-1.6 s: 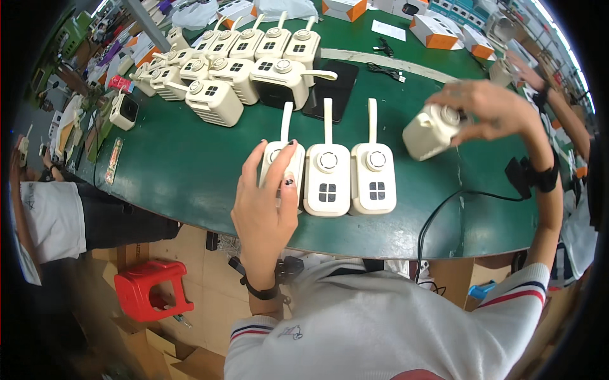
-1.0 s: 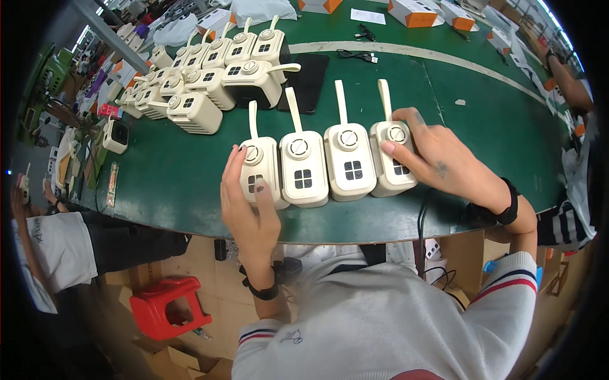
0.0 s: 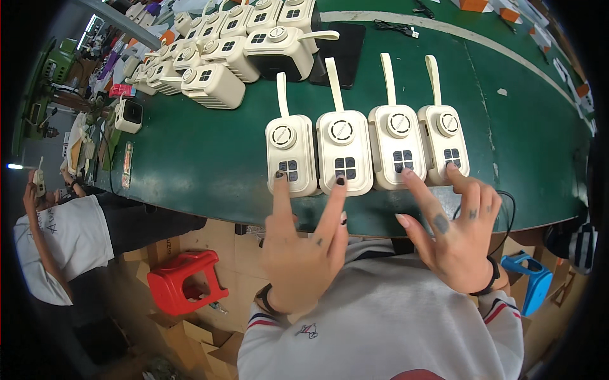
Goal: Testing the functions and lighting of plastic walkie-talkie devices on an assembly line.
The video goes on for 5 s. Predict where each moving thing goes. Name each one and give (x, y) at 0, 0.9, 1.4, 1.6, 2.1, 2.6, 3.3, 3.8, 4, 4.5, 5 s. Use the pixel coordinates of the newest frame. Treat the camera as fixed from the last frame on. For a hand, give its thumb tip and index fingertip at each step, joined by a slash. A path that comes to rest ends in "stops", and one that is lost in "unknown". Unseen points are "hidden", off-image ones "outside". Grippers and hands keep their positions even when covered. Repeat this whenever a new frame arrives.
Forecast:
left hand: (327, 223)/(333, 185) (321, 222)/(335, 182) (309, 225)/(326, 186) (307, 225)/(326, 186) (305, 227)/(327, 185) (305, 228)/(327, 184) (304, 228)/(325, 185) (304, 226)/(324, 184) (304, 226)/(323, 184) (295, 230)/(313, 183) (279, 218)/(293, 171)
right hand: (409, 217)/(413, 179) (397, 219)/(403, 178) (398, 219)/(398, 183) (402, 219)/(399, 182) (417, 217)/(403, 184) (415, 217)/(399, 183) (418, 212)/(400, 184) (414, 219)/(396, 186) (414, 218)/(395, 185) (410, 211)/(401, 176) (395, 200)/(406, 161)

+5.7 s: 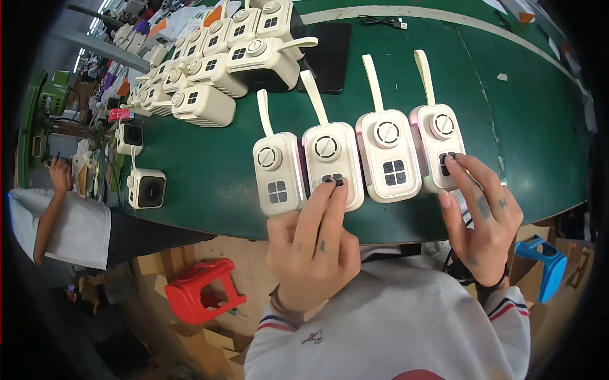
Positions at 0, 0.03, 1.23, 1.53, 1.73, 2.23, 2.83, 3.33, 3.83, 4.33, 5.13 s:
left hand: (326, 233)/(344, 187) (324, 233)/(342, 186) (369, 232)/(399, 184) (364, 234)/(396, 187) (362, 235)/(391, 190) (298, 245)/(300, 204) (296, 239)/(294, 203) (299, 241)/(303, 203) (315, 237)/(328, 195) (314, 240)/(329, 194) (310, 235)/(326, 195)
right hand: (444, 192)/(456, 160) (443, 193)/(454, 161) (453, 194)/(458, 171) (455, 193)/(458, 172) (459, 192)/(460, 170) (399, 234)/(406, 208) (358, 249)/(379, 231) (425, 220)/(439, 183) (397, 225)/(397, 184) (393, 225)/(395, 182) (391, 221)/(389, 184)

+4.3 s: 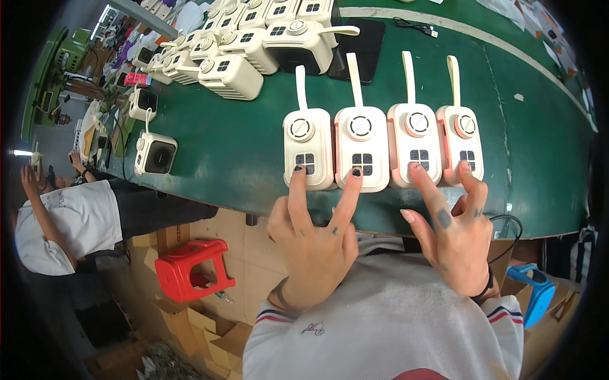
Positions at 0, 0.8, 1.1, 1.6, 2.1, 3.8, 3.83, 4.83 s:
cream walkie-talkie with strap: (414, 145) (414, 145) (414, 145) (414, 145) (414, 145) (414, 145) (414, 145) (450, 18)
cream walkie-talkie with strap: (460, 144) (460, 144) (460, 144) (460, 144) (460, 144) (460, 144) (460, 144) (482, 34)
left hand: (328, 222)/(352, 176) (324, 216)/(348, 176) (326, 218)/(348, 178) (324, 216)/(347, 179) (326, 217)/(346, 180) (375, 211)/(382, 166) (378, 209)/(384, 163) (370, 196)/(388, 167)
right hand: (406, 216)/(415, 173) (404, 213)/(409, 174) (406, 216)/(410, 177) (410, 210)/(416, 175) (409, 211)/(413, 175) (434, 206)/(441, 122) (431, 203)/(435, 117) (461, 34)/outside

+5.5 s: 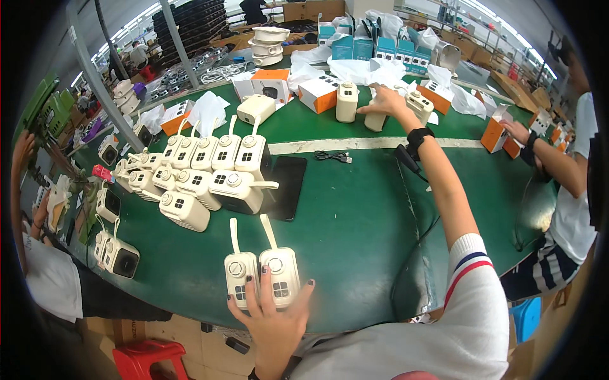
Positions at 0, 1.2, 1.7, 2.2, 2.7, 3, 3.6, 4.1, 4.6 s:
cream walkie-talkie with strap: (242, 279) (312, 163) (287, 105) (300, 110) stops
cream walkie-talkie with strap: (279, 276) (345, 155) (310, 113) (348, 113) (354, 118) stops
cream walkie-talkie with strap: (377, 114) (412, 120) stops
cream walkie-talkie with strap: (256, 108) (256, 108) (256, 108) (256, 108) (265, 106) (259, 110) (275, 199) (280, 283) (279, 277)
cream walkie-talkie with strap: (121, 258) (121, 258) (121, 258) (121, 258) (121, 258) (121, 258) (121, 258) (128, 249) (147, 253)
cream walkie-talkie with strap: (103, 248) (103, 248) (103, 248) (103, 248) (103, 248) (103, 248) (103, 248) (107, 239) (125, 246)
left hand: (300, 304)/(305, 287) (328, 275)/(292, 240) (319, 275)/(291, 243) (322, 275)/(298, 243) (322, 277)/(309, 247) (325, 276)/(313, 249) (333, 281)/(333, 265) (109, 230)/(92, 225) (128, 237)/(120, 233)
right hand: (360, 117)/(370, 85) (339, 184)/(325, 119) (290, 115)/(295, 85) (341, 120)/(338, 90) (284, 117)/(282, 97) (286, 124)/(275, 87) (341, 170)/(331, 116) (323, 287)/(290, 253) (317, 290)/(303, 275)

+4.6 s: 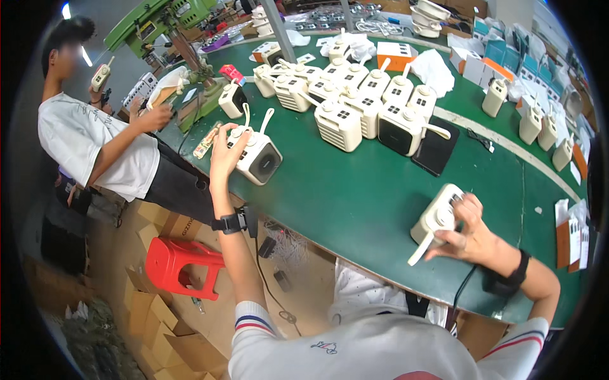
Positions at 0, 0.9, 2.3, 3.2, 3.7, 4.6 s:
cream walkie-talkie with strap: (438, 218) (410, 173) (446, 223) stops
cream walkie-talkie with strap: (259, 159) (357, 189) (353, 190) (356, 189) (408, 220) (408, 220)
cream walkie-talkie with strap: (238, 142) (326, 171) (370, 215) stops
cream walkie-talkie with strap: (339, 51) (339, 51) (384, 55) (430, 16) (445, 224) (478, 231)
left hand: (248, 134)/(238, 129) (347, 163)/(316, 153) (400, 205)/(398, 174) (413, 220)/(399, 174) (294, 179)/(288, 148) (368, 255)/(347, 226)
right hand: (428, 259)/(434, 234) (408, 203)/(405, 158) (357, 54)/(343, 41) (437, 16)/(429, 1) (457, 256)/(453, 229) (465, 294)/(474, 259)

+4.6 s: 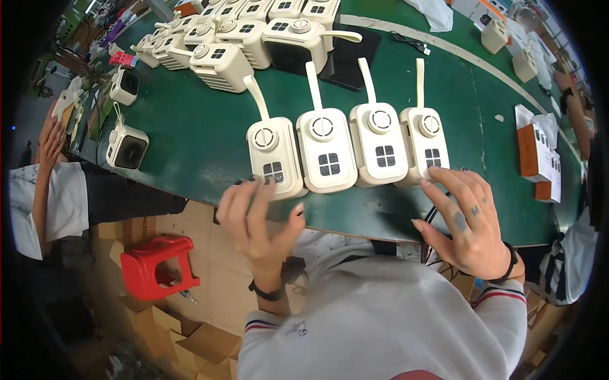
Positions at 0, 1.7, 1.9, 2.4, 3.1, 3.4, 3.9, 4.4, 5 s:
left hand: (296, 202)/(256, 180) (303, 217)/(313, 179) (308, 218)/(314, 179) (307, 214)/(311, 179) (304, 211)/(309, 180) (306, 210)/(312, 181) stops
right hand: (427, 221)/(428, 184) (390, 206)/(369, 168) (389, 207)/(363, 172) (398, 203)/(371, 168) (397, 200)/(372, 166) (401, 202)/(374, 168) (402, 199)/(372, 168) (403, 200)/(374, 167) (411, 199)/(379, 170)

